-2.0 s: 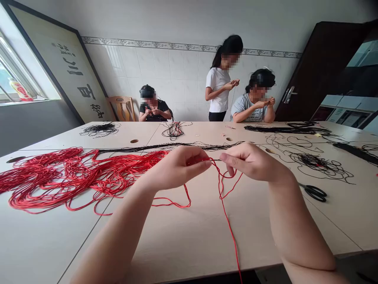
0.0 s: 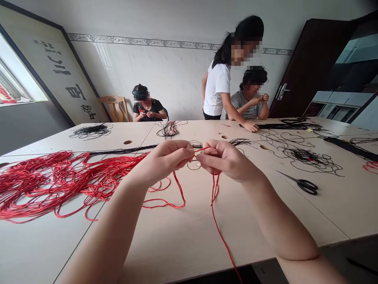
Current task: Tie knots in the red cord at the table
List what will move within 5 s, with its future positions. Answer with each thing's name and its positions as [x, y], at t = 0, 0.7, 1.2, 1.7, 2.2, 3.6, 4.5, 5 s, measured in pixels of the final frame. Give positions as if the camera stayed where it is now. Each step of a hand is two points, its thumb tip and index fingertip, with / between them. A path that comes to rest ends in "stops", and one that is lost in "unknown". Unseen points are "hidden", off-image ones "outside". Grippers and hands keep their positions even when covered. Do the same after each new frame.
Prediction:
red cord: [196, 152] [189, 150] [202, 160] [203, 162] [191, 151] [173, 145] [186, 150] [185, 152]
left hand: [193, 152]/[186, 164] [188, 148]/[184, 160] [204, 154]/[191, 169] [204, 161]/[198, 170] [191, 150]/[185, 161] [175, 141]/[162, 150] [185, 147]/[173, 153] [185, 150]/[175, 153]
right hand: [199, 160]/[217, 158] [225, 173]/[224, 174] [207, 157]/[208, 161] [205, 167]/[212, 164] [217, 160]/[223, 160] outside/[337, 134] [210, 148]/[211, 152] [256, 228]/[240, 235]

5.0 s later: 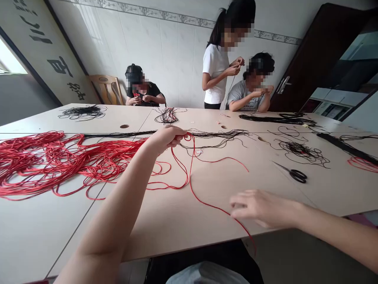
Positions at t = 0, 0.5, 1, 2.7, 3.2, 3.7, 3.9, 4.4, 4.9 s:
red cord: [187, 136] [188, 137] [187, 137] [197, 134] [193, 134] [193, 131] [196, 131] [195, 132] [197, 138]
left hand: [187, 135]/[178, 137] [186, 135]/[179, 138] [186, 135]/[177, 138] [198, 132]/[193, 139] [192, 131]/[189, 137] [192, 129]/[187, 134] [196, 128]/[193, 135] [196, 127]/[195, 133] [200, 131]/[199, 139]
right hand: [249, 208]/[235, 214] [238, 187]/[238, 189] [224, 174]/[228, 176] unknown

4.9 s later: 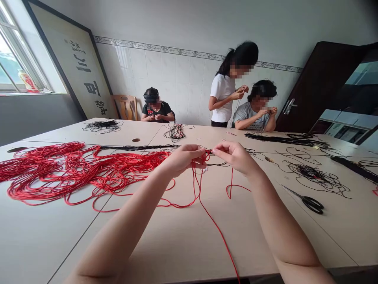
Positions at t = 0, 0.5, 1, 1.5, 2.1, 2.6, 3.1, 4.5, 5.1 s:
red cord: [204, 156] [213, 166] [211, 158] [214, 164] [216, 168] [205, 158] [205, 154] [212, 152] [213, 152]
left hand: [208, 150]/[207, 157] [218, 164]/[213, 170] [215, 156]/[211, 163] [216, 162]/[212, 170] [221, 171]/[217, 179] [210, 151]/[208, 158] [205, 148]/[202, 156] [216, 156]/[208, 158] [216, 152]/[208, 157]
right hand: [213, 151]/[213, 155] [219, 149]/[219, 153] [211, 160]/[215, 164] [216, 153]/[218, 161] [219, 143]/[218, 150] [203, 162]/[209, 169] [204, 163]/[214, 170] [215, 154]/[213, 158] [214, 153]/[211, 153]

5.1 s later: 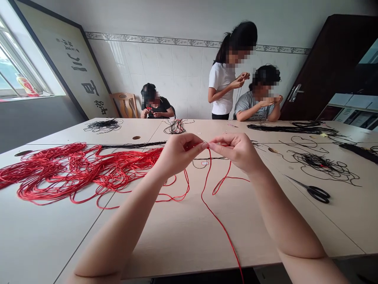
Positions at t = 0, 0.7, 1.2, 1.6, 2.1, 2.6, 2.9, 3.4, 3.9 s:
red cord: [209, 146] [207, 147] [200, 145] [202, 146] [203, 145] [206, 148] stops
left hand: [211, 146]/[204, 151] [209, 150]/[205, 152] [202, 140]/[197, 149] [201, 140]/[194, 152] [202, 144]/[198, 152] [203, 150]/[204, 154] [203, 150]/[203, 153] [204, 147]/[207, 150] [206, 149]/[204, 152]
right hand: [210, 147]/[207, 147] [210, 146]/[211, 150] [201, 149]/[208, 154] [204, 151]/[209, 160] [212, 142]/[206, 143] [210, 148]/[209, 151] [209, 151]/[206, 150] [209, 147]/[209, 152] [209, 149]/[208, 153]

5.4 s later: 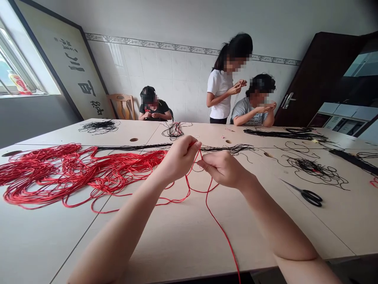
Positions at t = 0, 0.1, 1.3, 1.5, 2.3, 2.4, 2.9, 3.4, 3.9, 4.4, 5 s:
red cord: [200, 149] [201, 147] [209, 159] [210, 158] [217, 165] [216, 163] [201, 147] [206, 165] [205, 187] [201, 193] [205, 189]
left hand: [200, 143]/[194, 152] [202, 144]/[194, 154] [209, 165]/[204, 169] [211, 170]/[211, 164] [212, 168]/[202, 175] [212, 165]/[202, 171] [202, 136]/[193, 155] [207, 165]/[200, 177] [204, 186]/[199, 198] [195, 202]/[201, 199] [205, 192]/[203, 197]
right hand: [200, 164]/[217, 171] [207, 156]/[214, 165] [213, 149]/[219, 158] [216, 149]/[224, 160] [218, 154]/[238, 161] [216, 151]/[234, 158] [205, 153]/[213, 163] [209, 163]/[217, 174] [213, 184]/[224, 186] [212, 182]/[210, 182] [206, 182]/[217, 190]

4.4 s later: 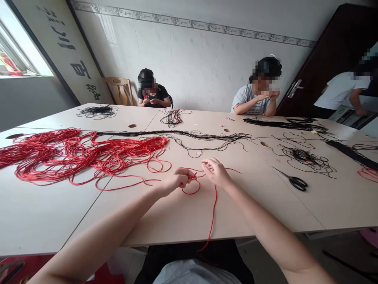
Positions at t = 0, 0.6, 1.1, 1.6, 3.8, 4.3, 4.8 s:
left hand: [188, 183]/[193, 181] [197, 175]/[195, 180] [195, 178]/[189, 182] [195, 177]/[191, 181] [189, 173]/[184, 177] [194, 174]/[186, 180] [195, 176]/[188, 183]
right hand: [204, 167]/[203, 167] [198, 167]/[209, 173] [201, 171]/[210, 172] [201, 167]/[205, 173] [244, 149]/[245, 154] [192, 177]/[194, 178] [196, 170]/[212, 175]

